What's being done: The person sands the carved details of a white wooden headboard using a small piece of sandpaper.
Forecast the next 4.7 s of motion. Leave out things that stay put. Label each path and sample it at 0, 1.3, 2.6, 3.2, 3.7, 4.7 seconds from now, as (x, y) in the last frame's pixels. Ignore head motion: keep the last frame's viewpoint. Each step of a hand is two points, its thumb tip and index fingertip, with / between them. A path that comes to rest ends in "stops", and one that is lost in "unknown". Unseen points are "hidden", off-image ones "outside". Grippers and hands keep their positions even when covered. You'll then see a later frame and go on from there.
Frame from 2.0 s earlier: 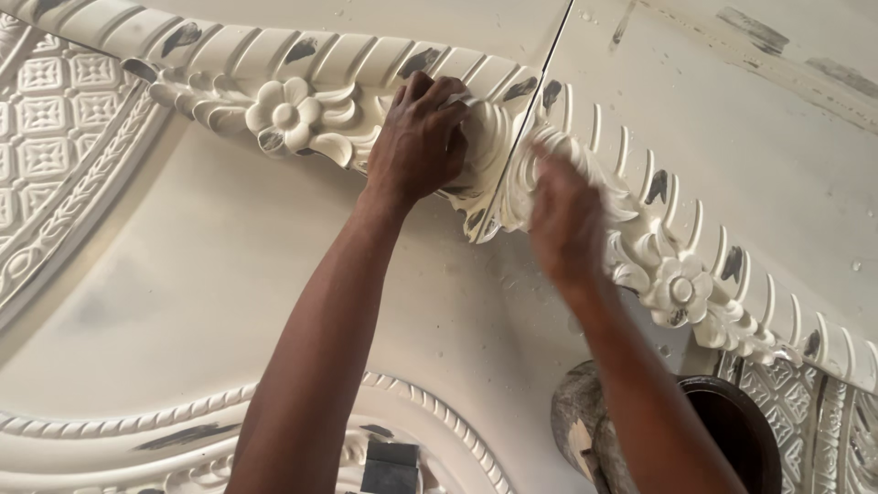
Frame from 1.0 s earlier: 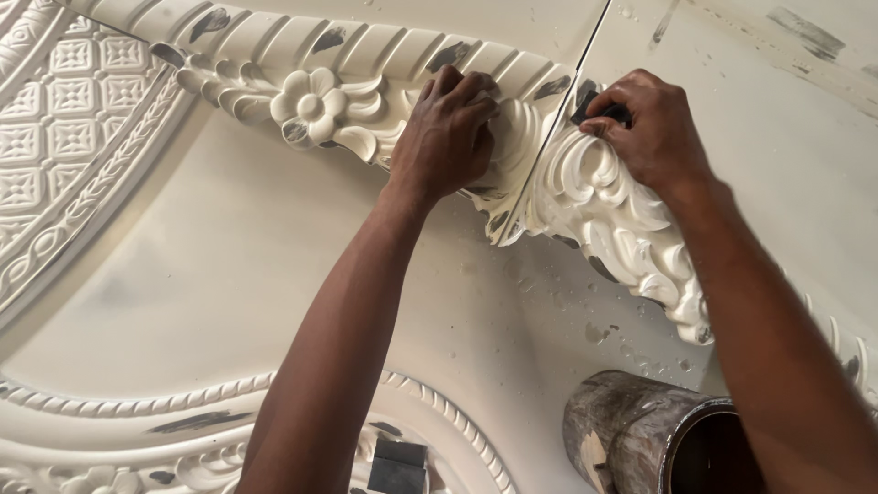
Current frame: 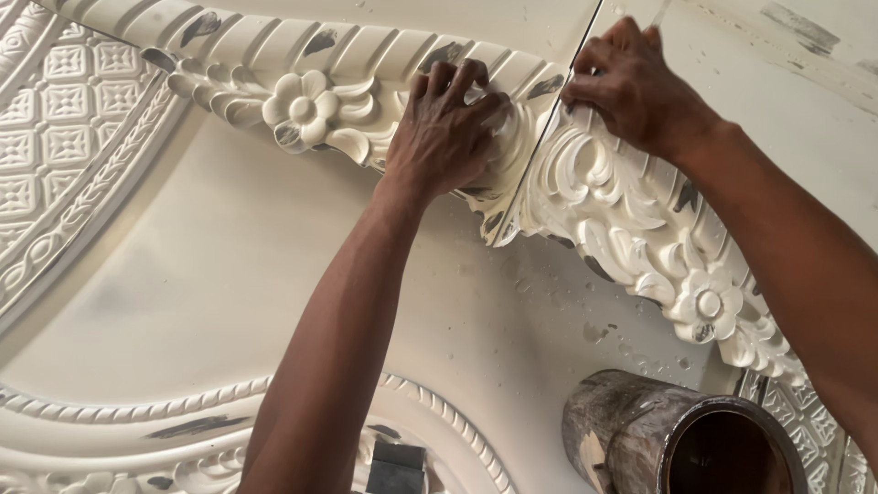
small folded black sandpaper piece: hidden (579, 85) (578, 25) hidden hidden (611, 141)
right hand: (574, 113)/(568, 106) (589, 98)/(577, 106) (585, 35)/(591, 28) (574, 136)/(578, 133) (568, 175)/(554, 170) (600, 136)/(612, 114)

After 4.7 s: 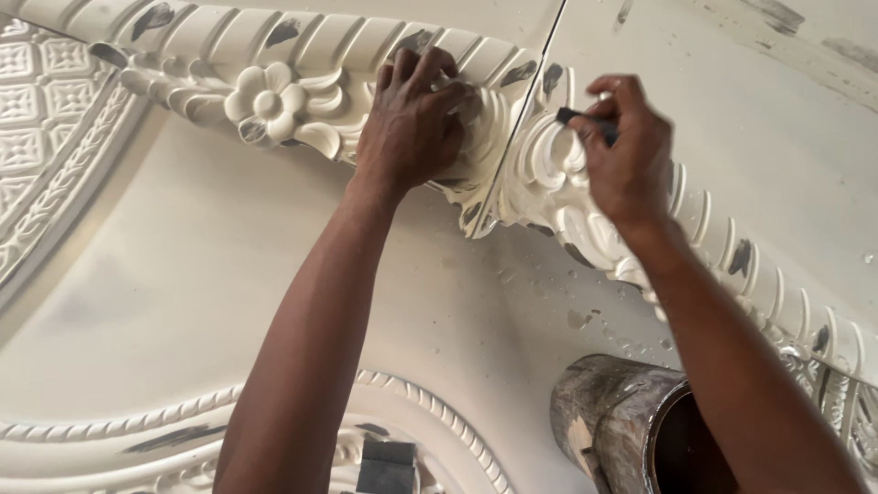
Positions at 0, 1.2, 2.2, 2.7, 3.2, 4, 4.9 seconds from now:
small folded black sandpaper piece: (584, 122) (597, 216) (732, 317) (793, 363) (755, 252) (726, 219) (838, 373)
left hand: (449, 118)/(468, 95) (451, 114)/(467, 97) (448, 116)/(465, 91) (447, 113)/(458, 95) (440, 118)/(459, 99) (432, 123)/(450, 104) (398, 115)/(419, 98)
right hand: (573, 118)/(584, 94) (589, 235)/(587, 218) (635, 446)/(639, 447) (805, 376)/(813, 364) (775, 296)/(735, 278) (694, 257)/(685, 224) (832, 419)/(837, 392)

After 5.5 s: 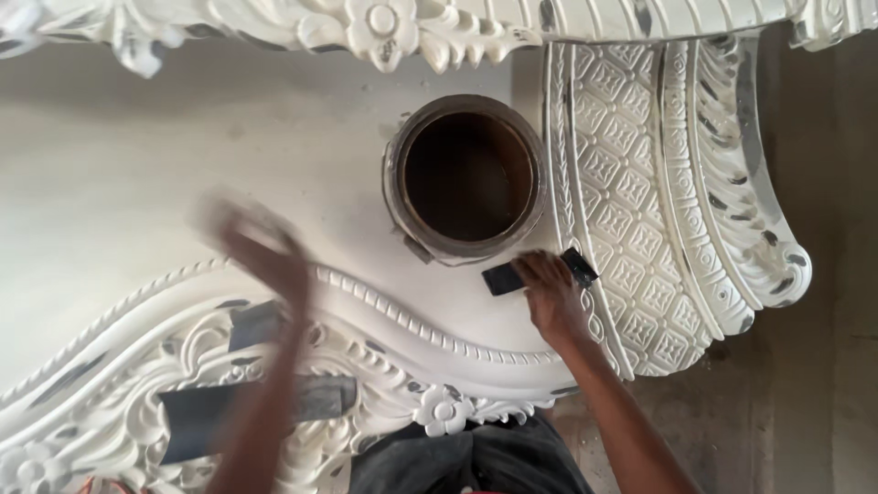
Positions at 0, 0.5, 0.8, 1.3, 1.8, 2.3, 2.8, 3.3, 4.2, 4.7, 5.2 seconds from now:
small folded black sandpaper piece: (579, 266) (560, 305) stops
larger black sandpaper strip: (509, 277) (495, 340) (495, 348) (508, 368) (496, 359) (494, 359) (466, 386) (473, 389) (474, 387) (485, 377) (480, 380)
left hand: (282, 231)/(252, 208) (476, 343)/(457, 296) (463, 335)/(459, 329) (467, 375)/(440, 395) (444, 389)/(438, 399) (457, 365)/(434, 325) (429, 357)/(446, 317) (453, 377)/(449, 332) (451, 407)/(453, 320) (466, 380)/(466, 338) (452, 384)/(451, 369)
right hand: (533, 289)/(518, 260) (512, 344)/(508, 328) (505, 350)/(505, 327) (541, 368)/(547, 379) (553, 346)/(540, 342) (529, 368)/(534, 366) (472, 430)/(483, 396) (515, 399)/(467, 376) (510, 377)/(497, 355) (500, 386)/(507, 342) (499, 388)/(499, 354)

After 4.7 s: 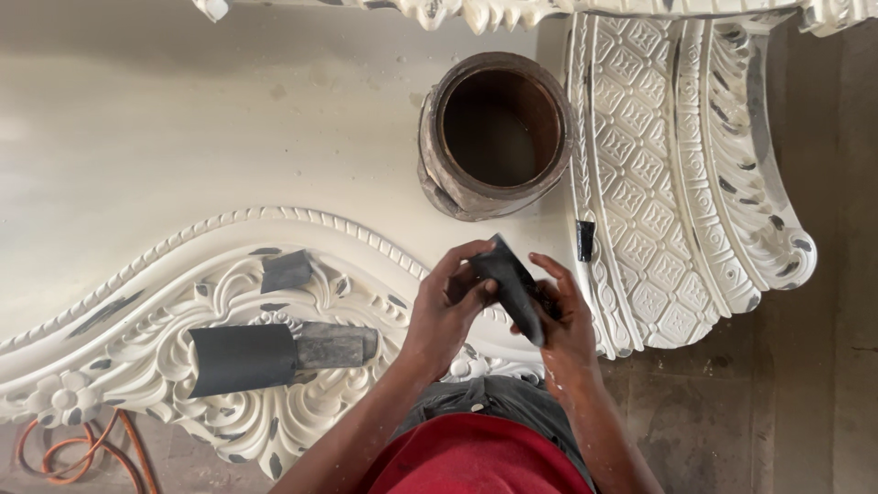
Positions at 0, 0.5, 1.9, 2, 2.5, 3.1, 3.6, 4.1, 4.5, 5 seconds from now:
larger black sandpaper strip: (512, 288) (506, 296) (508, 285) (515, 269) (501, 209) (485, 143) (707, 6) (635, 6) (589, 6) outside
left hand: (495, 283)/(494, 245) (481, 292)/(480, 276) (463, 291)/(488, 284) (458, 278)/(481, 269) (456, 158)/(469, 131) (394, 67)/(401, 40) outside outside outside outside
right hand: (526, 300)/(531, 261) (524, 304)/(522, 279) (523, 281)/(497, 264) (531, 264)/(510, 249) (481, 141)/(444, 118) (514, 181)/(478, 162) (723, 25)/outside (669, 24)/outside (582, 49)/outside (549, 57)/outside

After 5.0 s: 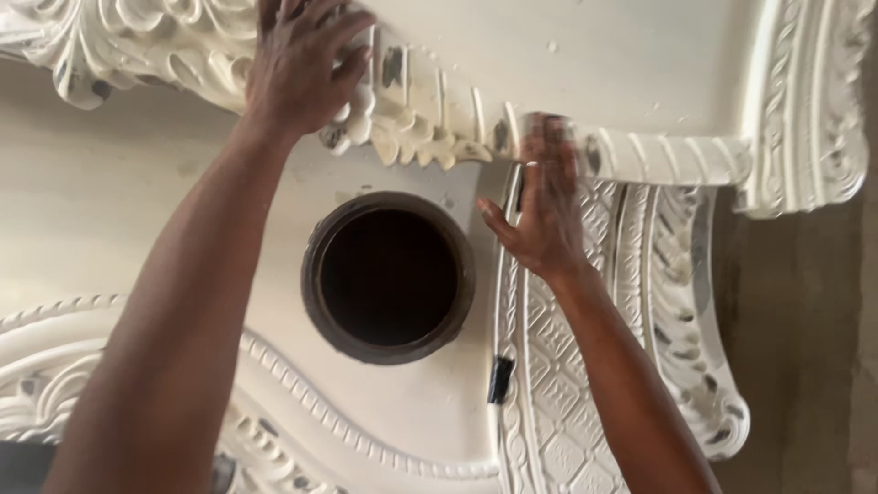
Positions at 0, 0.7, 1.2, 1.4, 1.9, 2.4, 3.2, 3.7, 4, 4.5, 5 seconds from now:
larger black sandpaper strip: (551, 141) (575, 159) (539, 142) (681, 159) (636, 153) (589, 146) (681, 166) (720, 159) (553, 150) (509, 127) (584, 118)
left hand: (362, 54)/(363, 27) (353, 53)/(357, 26) (347, 53)/(353, 23) (345, 51)/(350, 23) (354, 58)/(355, 26) (350, 52)/(354, 20) (344, 52)/(349, 23) (339, 52)/(351, 18) (341, 53)/(353, 21) (342, 53)/(347, 27) (348, 47)/(337, 37)
right hand: (493, 201)/(540, 135) (565, 200)/(525, 149) (487, 199)/(495, 136) (616, 213)/(654, 148) (601, 213)/(637, 144) (533, 204)/(543, 138) (612, 204)/(658, 137) (654, 198)/(709, 132) (510, 214)/(513, 151) (472, 182)/(484, 120) (527, 156)/(558, 101)

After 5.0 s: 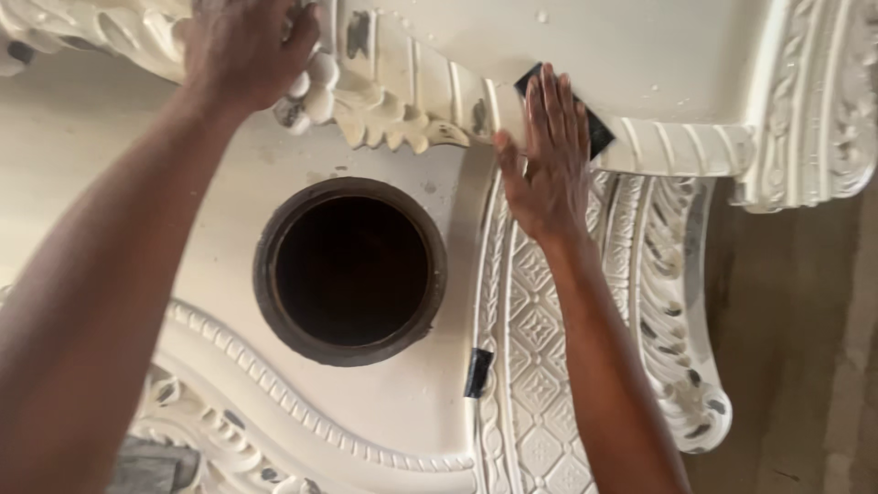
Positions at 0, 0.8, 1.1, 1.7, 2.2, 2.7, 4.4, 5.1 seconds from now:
larger black sandpaper strip: (564, 111) (578, 113) (585, 139) (561, 92) (564, 121) (561, 136) (558, 97) hidden
left hand: (310, 23)/(298, 11) (313, 15)/(298, 7) (308, 23)/outside (313, 21)/(300, 7) (295, 25)/outside (300, 30)/outside (310, 28)/(300, 12) (314, 40)/(321, 12)
right hand: (503, 151)/(538, 91) (521, 121)/(565, 77) (511, 140)/(559, 101) (489, 97)/(520, 65) (483, 147)/(517, 98) (476, 158)/(514, 105) (569, 168)/(569, 87) (565, 221)/(578, 143)

